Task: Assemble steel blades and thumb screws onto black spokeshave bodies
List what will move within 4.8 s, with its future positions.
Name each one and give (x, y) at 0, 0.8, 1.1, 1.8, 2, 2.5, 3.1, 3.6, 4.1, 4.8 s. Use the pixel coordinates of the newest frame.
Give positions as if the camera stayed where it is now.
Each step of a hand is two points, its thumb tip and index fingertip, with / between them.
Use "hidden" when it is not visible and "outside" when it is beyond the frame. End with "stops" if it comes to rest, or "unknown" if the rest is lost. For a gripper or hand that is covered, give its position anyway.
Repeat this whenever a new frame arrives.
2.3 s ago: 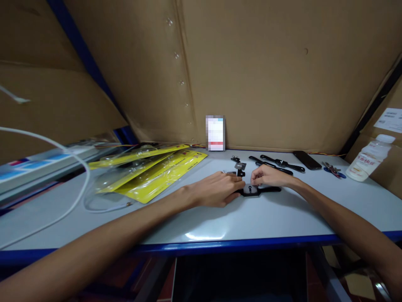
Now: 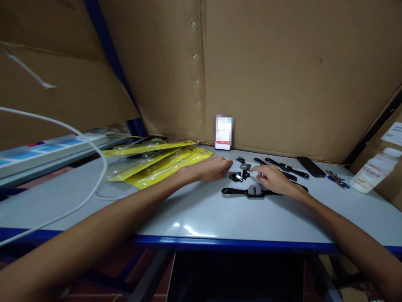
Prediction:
black spokeshave cap plate: (246, 174) (264, 174) (258, 180) (254, 190) stops
right hand: (258, 177)/(248, 173) (261, 175)/(267, 176) (259, 178)/(259, 177) (256, 184)/(257, 187) (256, 185)/(257, 188) (258, 188)/(257, 190) (255, 187)/(256, 189) stops

